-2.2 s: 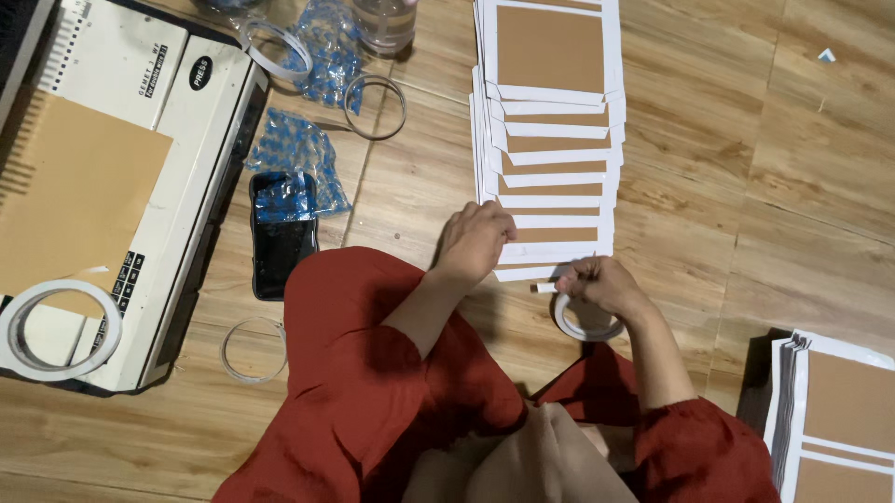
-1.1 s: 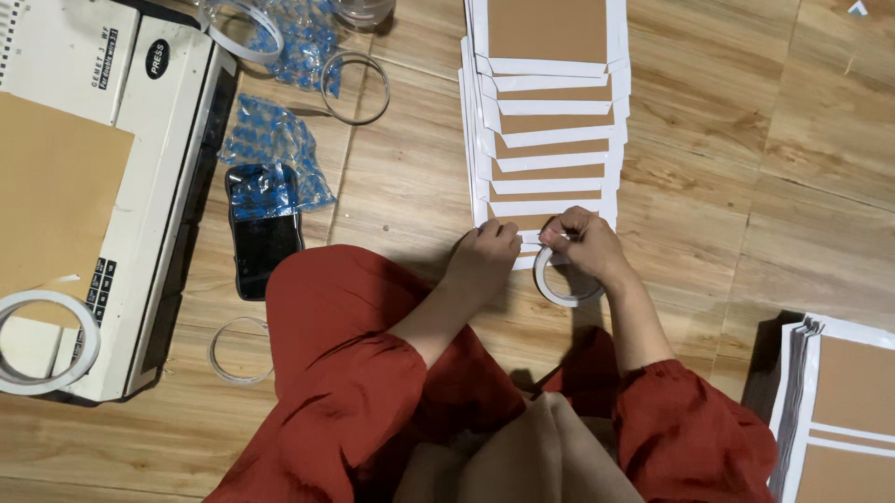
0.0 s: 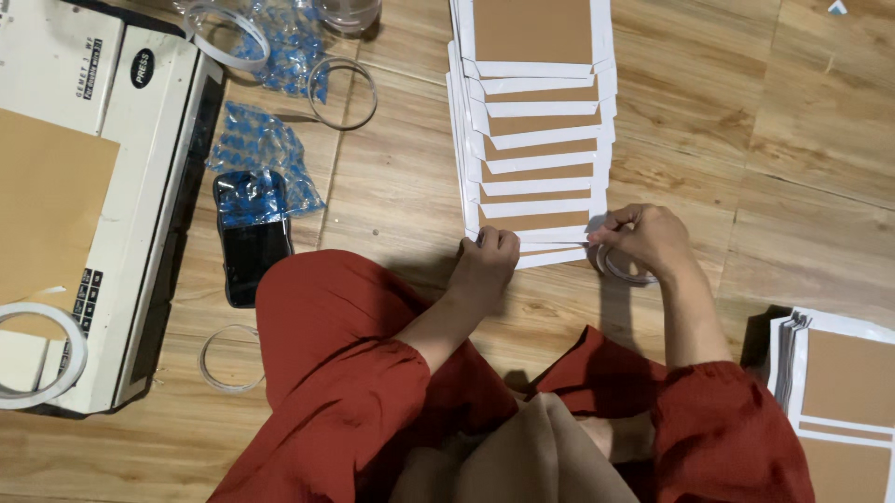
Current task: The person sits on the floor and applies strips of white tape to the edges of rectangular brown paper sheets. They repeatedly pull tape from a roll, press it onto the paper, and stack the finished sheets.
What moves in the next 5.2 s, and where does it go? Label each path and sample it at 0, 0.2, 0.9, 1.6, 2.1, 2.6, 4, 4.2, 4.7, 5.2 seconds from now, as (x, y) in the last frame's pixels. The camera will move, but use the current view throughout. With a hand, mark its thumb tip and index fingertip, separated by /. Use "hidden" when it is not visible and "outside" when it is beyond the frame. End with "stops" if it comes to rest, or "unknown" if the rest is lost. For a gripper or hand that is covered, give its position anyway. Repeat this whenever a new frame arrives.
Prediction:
white tape roll: (628, 260) (633, 257) (618, 266) (664, 255) (593, 318) (536, 289) (520, 287) (517, 286) (516, 289) (610, 271)
left hand: (493, 255)/(498, 246) (492, 258)/(497, 249) (493, 256)/(499, 246) (563, 246)/(566, 235) (465, 234)/(470, 235) (490, 243)/(495, 217) (466, 258)/(468, 260) (467, 259)/(469, 256) (478, 264)/(480, 251) (467, 283)/(481, 258)
right hand: (594, 239)/(604, 234) (598, 237)/(608, 230) (588, 233)/(592, 232) (609, 226)/(607, 225) (586, 244)/(591, 245) (527, 243)/(530, 243) (499, 250)/(499, 246) (497, 248)/(497, 246) (495, 249)/(500, 247) (576, 243)/(579, 243)

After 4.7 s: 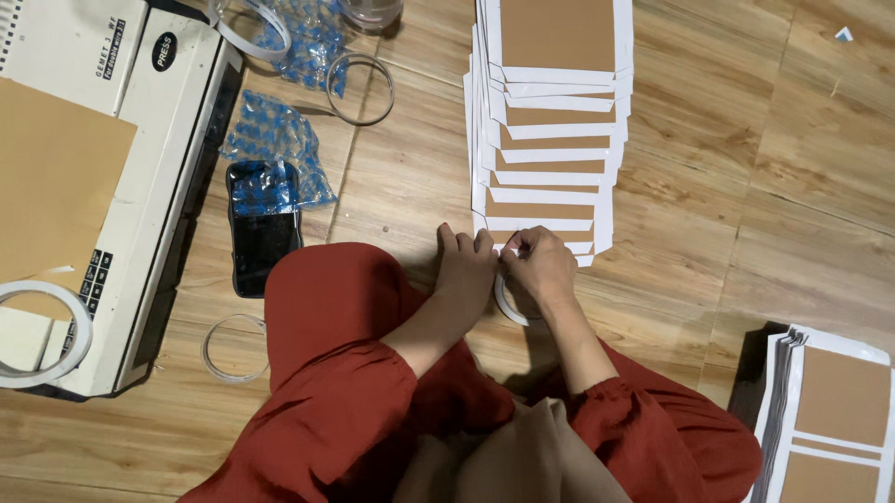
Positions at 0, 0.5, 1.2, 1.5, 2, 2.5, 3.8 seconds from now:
white tape roll: (524, 293) (618, 280) (616, 284) (613, 288) (650, 279) (663, 291) (525, 300)
left hand: (488, 267)/(489, 254) (477, 285)/(491, 261) (475, 285)/(489, 258) (573, 271)/(575, 253) (566, 281)/(561, 266) (569, 268)/(576, 249) (511, 278)/(504, 279)
right hand: (506, 252)/(511, 251) (586, 251)/(589, 251) (597, 248)/(599, 246) (594, 252)/(599, 246) (596, 249)/(589, 244) (670, 238)/(681, 239) (514, 280)/(521, 281)

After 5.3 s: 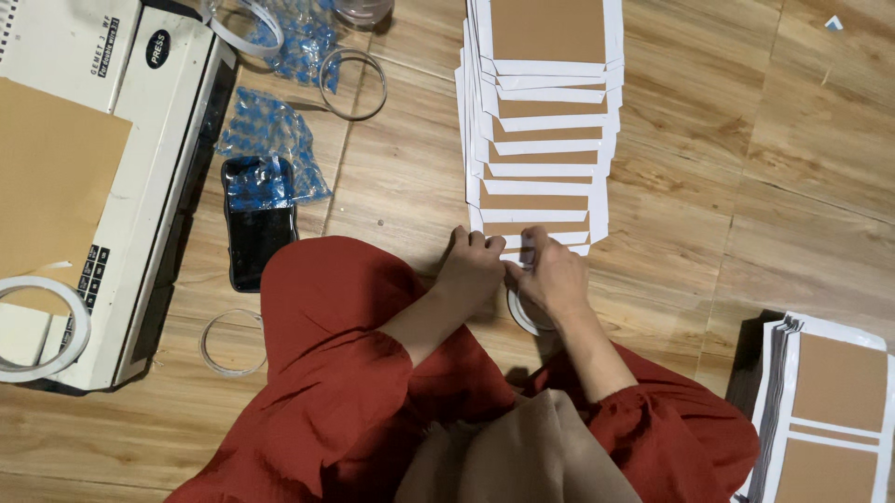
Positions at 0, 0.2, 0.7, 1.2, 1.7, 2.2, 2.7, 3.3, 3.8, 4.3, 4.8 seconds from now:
white tape roll: (536, 302) (589, 285) (632, 279) (632, 281) (631, 279) (628, 282) (651, 286) (667, 294) (669, 312) (663, 314) (683, 291)
fanned stack of brown sheets: (541, 130) (541, 130) (541, 130) (541, 130) (541, 130) (541, 130) (541, 130) (541, 130) (547, 124) (552, 118) (547, 104)
brown sheet with white border: (547, 14) (547, 14) (547, 14) (547, 14) (547, 14) (547, 14) (547, 14) (547, 14) outside outside outside
left hand: (498, 257)/(487, 258) (492, 258)/(486, 258) (486, 263)/(485, 263) (488, 261)/(486, 262) (485, 264)/(483, 264) (568, 259)/(563, 252) (564, 267)/(564, 249) (559, 256)/(555, 251) (489, 190)/(468, 180) (483, 189)/(481, 186) (463, 127)/(441, 118)
right hand: (511, 268)/(527, 242) (555, 268)/(562, 263) (594, 251)/(599, 249) (591, 254)/(602, 252) (587, 252)/(601, 252) (595, 251)/(601, 248) (598, 266)/(594, 247) (658, 217)/(675, 241) (667, 231)/(680, 262) (667, 233)/(689, 240) (652, 128)/(644, 130)

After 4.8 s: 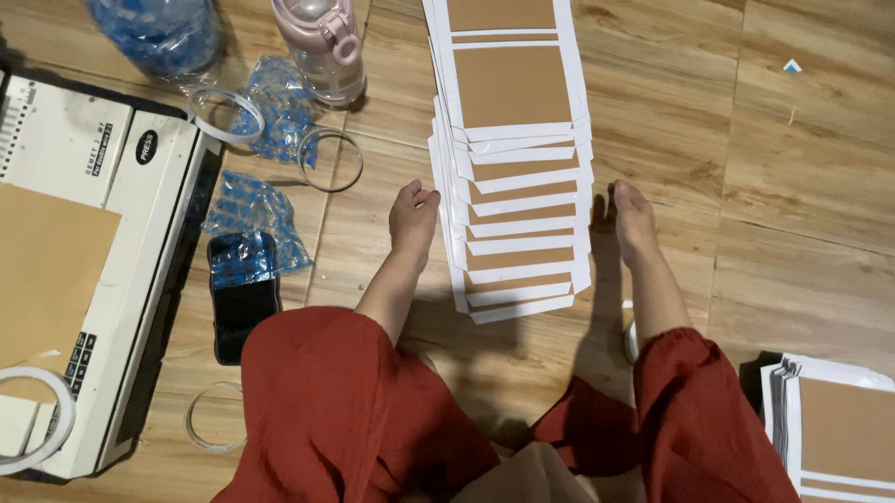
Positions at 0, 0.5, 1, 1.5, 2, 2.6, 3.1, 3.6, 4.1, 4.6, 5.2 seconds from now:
white tape roll: (633, 337) (633, 337) (633, 337) (633, 337) (633, 337) (633, 337) (646, 365) (534, 411) (513, 381) (493, 375) (491, 369)
fanned stack of brown sheets: (515, 168) (511, 162) (506, 163) (600, 183) (686, 251) (484, 189) (493, 192) stops
brown sheet with white border: (506, 39) (503, 38) (499, 40) (506, 57) (548, 332) (499, 244) (515, 227) (515, 217) stops
left hand: (435, 194)/(416, 185) (441, 193)/(427, 183) (446, 214)/(434, 201) (555, 165)/(620, 0) (602, 258)/(550, 244) (439, 187)/(409, 175) (465, 320)/(504, 289) (457, 313)/(486, 279) (458, 309)/(470, 310) (461, 304)/(464, 308) (467, 297)/(468, 302)
right hand: (619, 183)/(614, 183) (557, 131)/(584, 153) (537, 141)/(559, 148) (603, 173)/(639, 186) (676, 207)/(688, 162) (589, 266)/(598, 248) (650, 341)/(649, 314) (511, 337)/(508, 335) (497, 341)/(499, 332) (482, 323)/(482, 323) (489, 323)/(483, 324)

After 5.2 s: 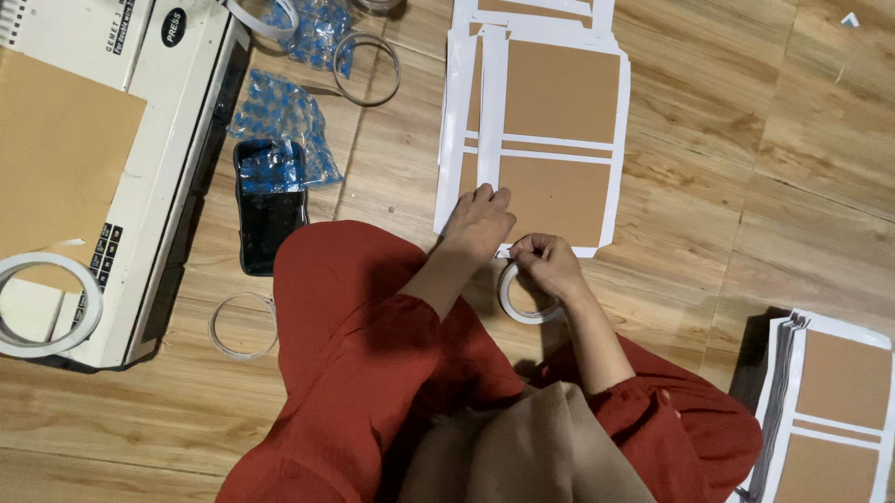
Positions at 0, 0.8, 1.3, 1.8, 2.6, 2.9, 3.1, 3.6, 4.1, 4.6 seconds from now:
white tape roll: (531, 291) (527, 294) (549, 298) (632, 290) (630, 288) (626, 297) (654, 292) (651, 289) (635, 270) (632, 279)
brown sheet with white border: (555, 148) (555, 148) (555, 148) (555, 148) (555, 148) (555, 148) (555, 148) (555, 148) (582, 162) (596, 165)
left hand: (497, 230)/(497, 235) (496, 236)/(499, 230) (499, 237)/(503, 229) (492, 231)/(499, 227) (494, 230)/(500, 227) (562, 268)/(579, 250) (561, 269)/(572, 252) (536, 250)/(540, 202) (531, 219)/(504, 177) (539, 195)/(533, 194)
right hand: (518, 256)/(511, 258) (513, 253)/(517, 258) (521, 260)/(544, 246) (600, 260)/(601, 259) (601, 255)/(603, 254) (597, 262)/(599, 254) (608, 251)/(597, 249) (644, 206)/(638, 235) (642, 220)/(641, 224) (619, 228)/(633, 218)

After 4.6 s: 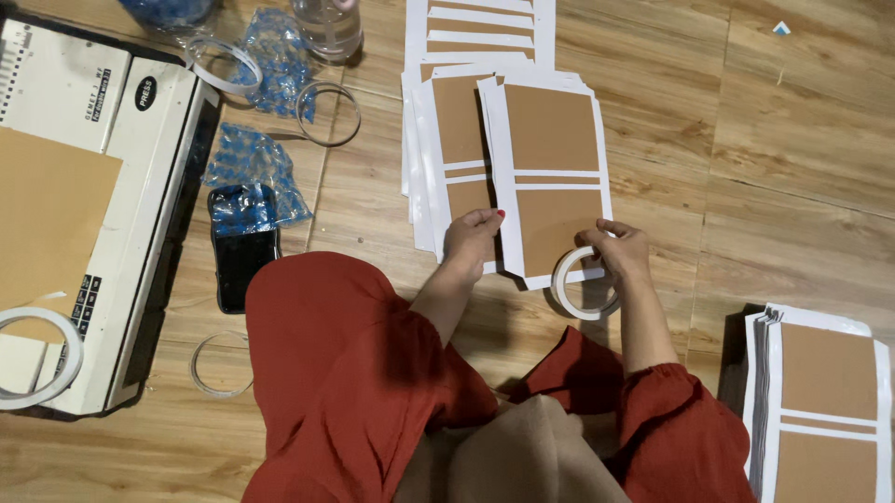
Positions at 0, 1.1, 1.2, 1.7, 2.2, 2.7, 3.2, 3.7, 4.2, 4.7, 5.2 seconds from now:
white tape roll: (586, 284) (691, 245) (725, 242) (536, 304) (504, 305) (502, 305) (516, 305) (597, 290) (593, 292) (592, 305) (603, 304)
fanned stack of brown sheets: (466, 133) (486, 151) stops
brown sheet with white border: (554, 180) (638, 182) (652, 184) stops
left hand: (500, 213)/(496, 213) (531, 222)/(526, 175) (525, 223)/(536, 180) (493, 261)/(512, 214) (459, 267)/(480, 234) (463, 254)/(481, 233) (482, 262)/(488, 221) (464, 261)/(498, 206) (461, 262)/(497, 205) (525, 296)/(540, 271) (502, 266)/(494, 218)
right hand: (579, 237)/(594, 227) (721, 193)/(746, 213) (755, 175)/(788, 196) (529, 273)/(526, 269) (481, 272)/(482, 271) (481, 270)/(483, 270) (488, 273)/(499, 251) (564, 266)/(567, 262) (563, 262)/(569, 260) (551, 279)/(552, 269) (598, 220)/(609, 244)

